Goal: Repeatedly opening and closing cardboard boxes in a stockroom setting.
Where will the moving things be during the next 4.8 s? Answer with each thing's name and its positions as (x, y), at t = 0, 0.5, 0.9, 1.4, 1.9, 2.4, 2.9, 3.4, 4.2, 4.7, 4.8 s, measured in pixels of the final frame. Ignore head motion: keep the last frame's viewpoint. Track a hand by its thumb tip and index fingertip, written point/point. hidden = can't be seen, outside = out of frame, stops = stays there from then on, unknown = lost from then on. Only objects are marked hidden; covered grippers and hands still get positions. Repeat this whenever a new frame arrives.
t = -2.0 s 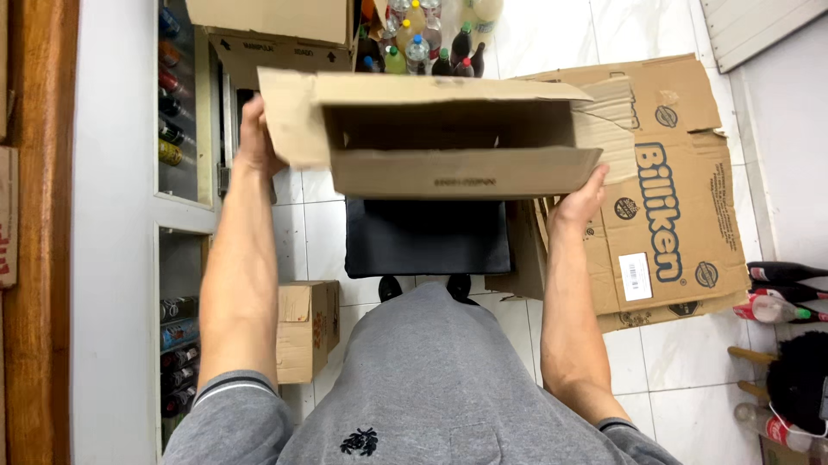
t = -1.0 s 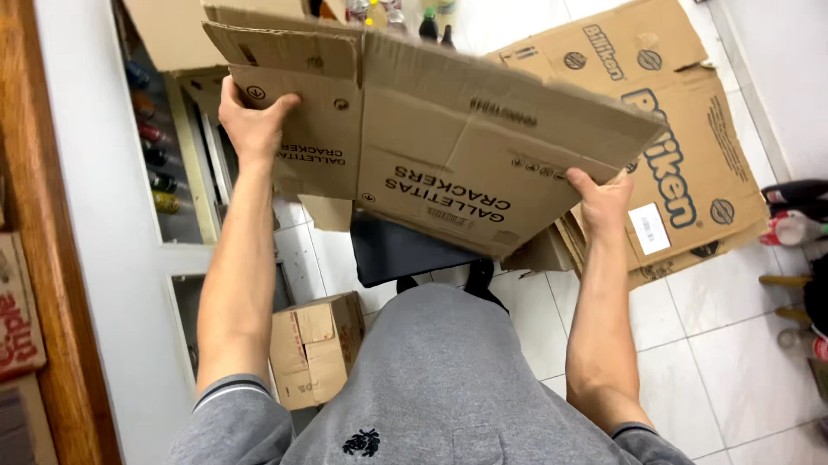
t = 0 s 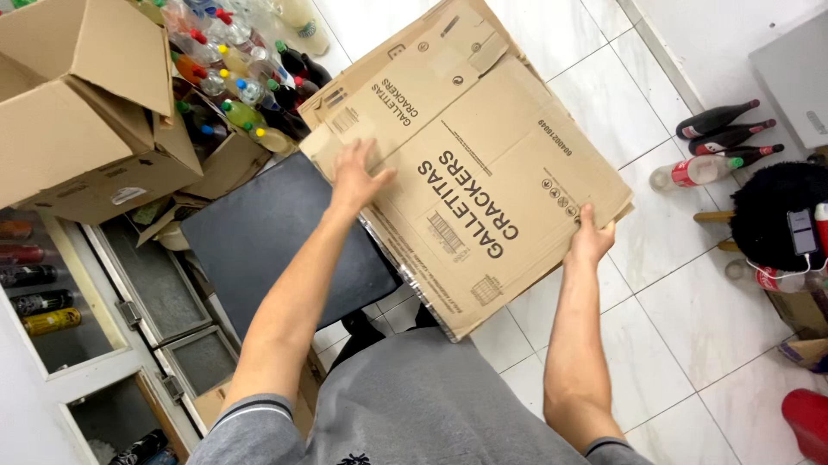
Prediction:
Galletitas Crackers cardboard box: (466, 168) (539, 85) (480, 94) (226, 380) stops
Trio Pepas cardboard box: (217, 404) (217, 404) (217, 404) (217, 404) (217, 404) (235, 433) outside (117, 455) (263, 303) (267, 296) (271, 282)
left hand: (395, 167)/(371, 136) (452, 196)/(425, 146) (449, 203)/(423, 151) (371, 284)/(358, 267) (320, 434)/(317, 439) (288, 439)/(294, 460) outside outside (231, 297)/(173, 298) (239, 299)/(183, 280) (214, 305)/(219, 294)
right hand: (585, 201)/(601, 202) (510, 210)/(541, 179) (507, 211)/(539, 179) (410, 221)/(408, 200) (268, 387)/(263, 382) (251, 392)/(230, 372) (229, 424)/(217, 394) (183, 411)/(149, 359) (306, 310)/(310, 242) (308, 282)/(322, 234) (354, 252)/(354, 219)

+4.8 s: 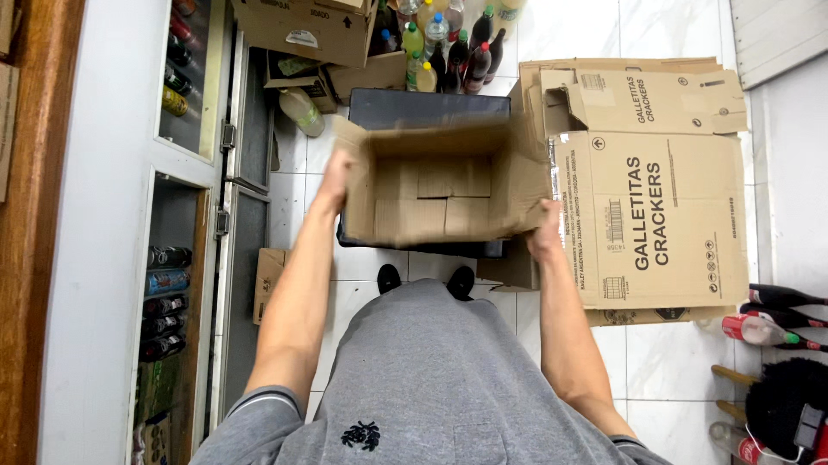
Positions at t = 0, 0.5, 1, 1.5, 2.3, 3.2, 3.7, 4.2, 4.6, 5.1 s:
Trio Pepas cardboard box: (440, 181) (433, 177) (441, 153) (437, 141) (439, 148) (487, 132) (613, 182) (638, 198) (626, 199) (638, 182)
left hand: (377, 169)/(375, 164) (326, 149)/(353, 162) (340, 128)/(360, 127) (419, 134)/(350, 77) (305, 119)/(316, 120) (376, 114)/(326, 84) (528, 123)/(511, 107) (626, 192)/(618, 148) (601, 223)/(604, 175) (531, 250)/(528, 220)
right hand: (532, 200)/(533, 177) (515, 166)/(505, 179) (523, 161)/(509, 162) (502, 171)/(487, 159) (592, 229)/(561, 199) (565, 237)/(583, 228) (692, 271)/(704, 278) (659, 259)/(700, 264) (633, 261)/(674, 251) (607, 244)/(641, 220)

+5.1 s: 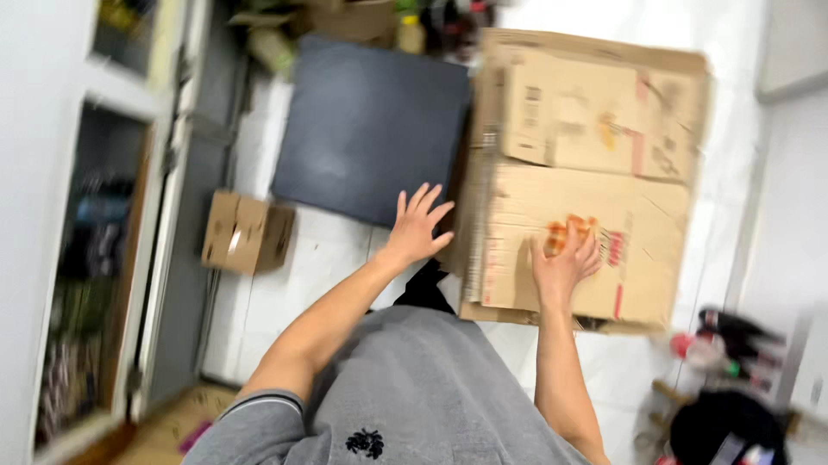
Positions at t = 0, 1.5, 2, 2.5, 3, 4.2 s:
Topline 7 cardboard box: (246, 232) (219, 234) (207, 249) (125, 266) (209, 143) (319, 121)
left hand: (450, 233)/(452, 201) (256, 265)/(244, 280) (237, 286)/(222, 293) (162, 321)/(145, 319) (186, 204)/(152, 174) (296, 99)/(274, 40)
right hand: (532, 239)/(571, 220) (260, 213)/(259, 193) (254, 231)/(254, 204) (213, 258)/(218, 217) (306, 190)/(341, 133) (366, 159)/(420, 111)

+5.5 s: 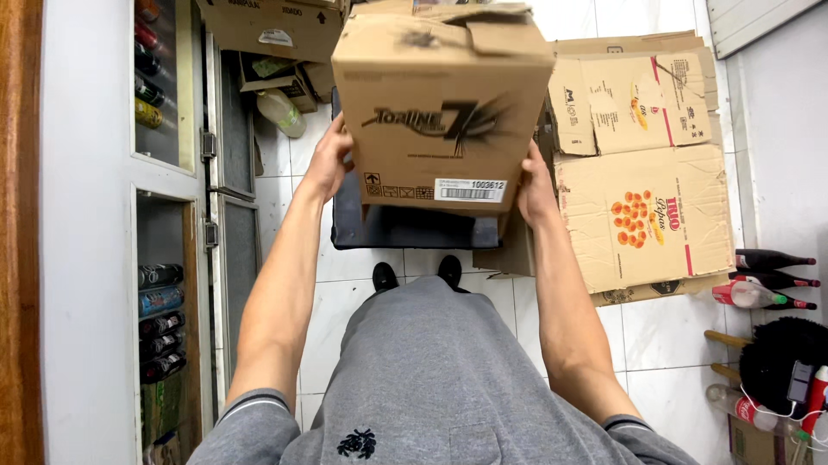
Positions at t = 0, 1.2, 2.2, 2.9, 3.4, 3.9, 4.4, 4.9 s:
Topline 7 cardboard box: (440, 110) (434, 118) (460, 110) (616, 138) (688, 165) (693, 164) (660, 150) (660, 150)
left hand: (350, 130)/(353, 105) (394, 54)/(331, 11) (345, 118)/(329, 54) (451, 67)/(438, 37) (585, 100)/(587, 65) (619, 179)/(620, 126) (606, 181)/(610, 140) (426, 306)/(416, 290)
right hand: (517, 156)/(516, 123) (492, 142)/(528, 96) (506, 183)/(536, 154) (659, 214)/(673, 222) (680, 246)/(729, 262) (635, 218)/(671, 208) (628, 217)/(664, 208) (487, 235)/(485, 213)

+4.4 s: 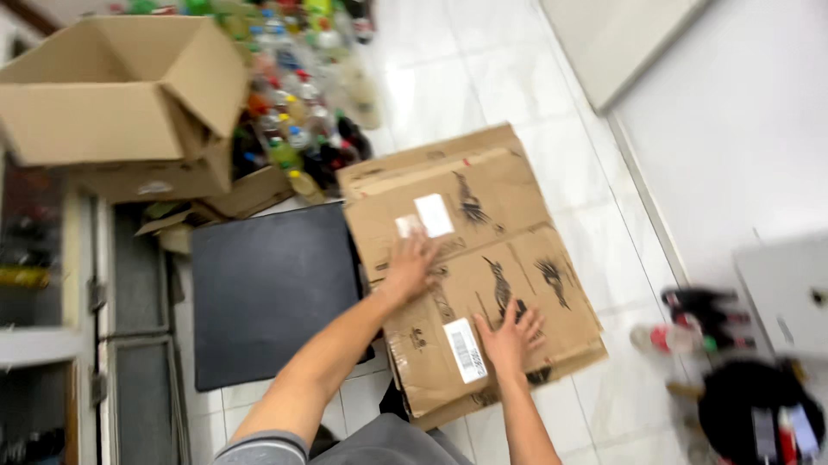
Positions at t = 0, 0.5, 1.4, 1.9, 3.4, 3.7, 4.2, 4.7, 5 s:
small taped brown cardboard box: hidden hidden outside outside outside outside (143, 423) (224, 299) (190, 299)
left hand: (436, 288)/(434, 246) (277, 453)/(269, 435) outside outside outside outside outside/(116, 451) (201, 333)/(204, 315) (187, 299)/(152, 268)
right hand: (471, 316)/(510, 298) (327, 364)/(322, 342) outside outside outside outside (234, 419)/(245, 384) (280, 334)/(291, 310) (226, 328)/(259, 281)

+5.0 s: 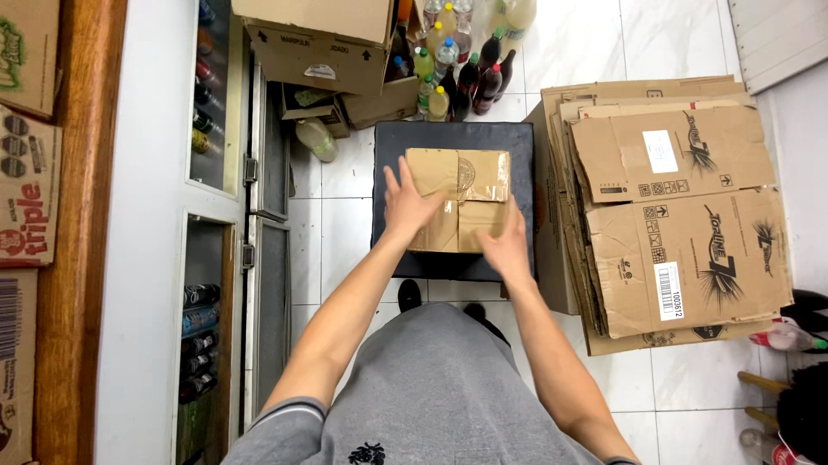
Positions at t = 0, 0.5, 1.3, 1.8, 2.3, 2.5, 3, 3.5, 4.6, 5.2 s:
small taped brown cardboard box: (457, 200) (455, 198) (452, 193) (458, 184) (474, 167) (472, 168) (472, 164) (475, 177) (488, 182) (562, 169)
left hand: (443, 199)/(401, 161) (460, 185)/(408, 148) (362, 173)/(345, 147) (381, 156)/(396, 175) (375, 147)/(407, 151) (403, 146)/(410, 149) (485, 147)/(422, 93) (388, 114)/(396, 134) (411, 199)/(409, 151) (462, 129)/(454, 107)
right hand: (479, 236)/(509, 198) (461, 227)/(495, 184) (543, 219)/(549, 192) (530, 181)/(506, 188) (546, 174)/(520, 167) (536, 176)/(523, 164) (465, 206)/(534, 151) (547, 194)/(534, 174) (606, 190)/(595, 174) (584, 241)/(593, 233)

